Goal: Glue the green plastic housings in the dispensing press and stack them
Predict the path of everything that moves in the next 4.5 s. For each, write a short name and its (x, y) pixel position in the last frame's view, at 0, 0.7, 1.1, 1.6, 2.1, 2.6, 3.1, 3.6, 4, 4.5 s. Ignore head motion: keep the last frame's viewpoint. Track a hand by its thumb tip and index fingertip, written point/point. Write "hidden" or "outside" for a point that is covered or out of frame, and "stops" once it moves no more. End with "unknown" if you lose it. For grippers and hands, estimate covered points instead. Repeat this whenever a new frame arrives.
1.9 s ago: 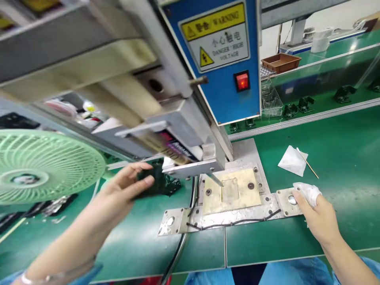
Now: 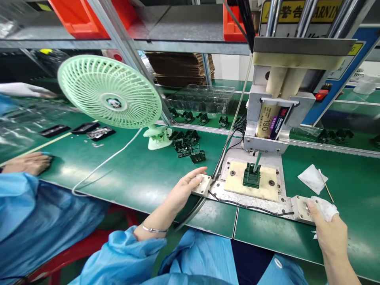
green plastic housing: (198, 156) (198, 156) (178, 151) (172, 147) stops
left hand: (204, 174)/(206, 168) (213, 157)/(208, 149) (183, 157)/(180, 155) (194, 154)/(191, 153) (211, 154)/(209, 155) (210, 155)/(208, 156) (209, 155)/(207, 156) (209, 155)/(207, 156) (209, 156)/(206, 156) (232, 162)/(229, 153)

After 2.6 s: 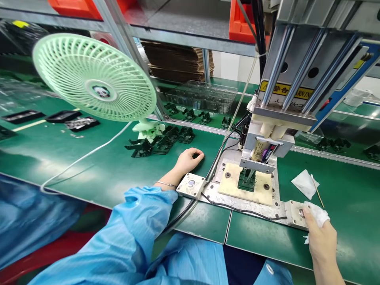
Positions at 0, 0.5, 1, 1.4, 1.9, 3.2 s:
green plastic housing: (246, 180) (246, 180) (246, 180) (246, 180) (246, 180) (238, 240)
left hand: (204, 155)/(202, 156) (203, 155)/(201, 156) (203, 155)/(201, 156) (203, 156)/(200, 156) (228, 164)/(225, 154) (237, 277)/(233, 230)
right hand: (303, 206)/(306, 209) (303, 206)/(304, 206) (302, 207)/(303, 206) (302, 207)/(303, 206) (302, 207)/(302, 205) (315, 214)/(323, 215)

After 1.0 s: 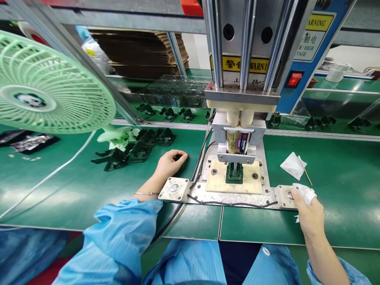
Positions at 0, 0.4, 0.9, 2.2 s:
green plastic housing: (235, 173) (235, 173) (235, 173) (221, 241)
left hand: (187, 155)/(185, 157) (187, 156)/(185, 157) (211, 161)/(208, 151) (221, 281)/(204, 239)
right hand: (291, 189)/(293, 187) (292, 189)/(293, 188) (291, 189)/(292, 187) (304, 194)/(311, 193)

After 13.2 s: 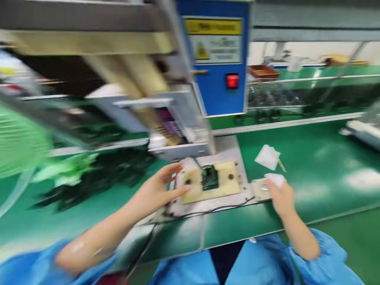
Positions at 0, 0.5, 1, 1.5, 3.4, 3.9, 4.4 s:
green plastic housing: (210, 177) (208, 178) (194, 219) (195, 265) hidden hidden hidden
green plastic housing: hidden hidden hidden hidden hidden (145, 133) (162, 214)
left hand: (195, 178)/(189, 163) (206, 188)/(202, 168) (200, 210)/(193, 210) outside/(170, 249) unknown
right hand: (265, 179)/(262, 178) (266, 180)/(266, 178) (267, 180)/(268, 178) (270, 204)/(277, 201) unknown

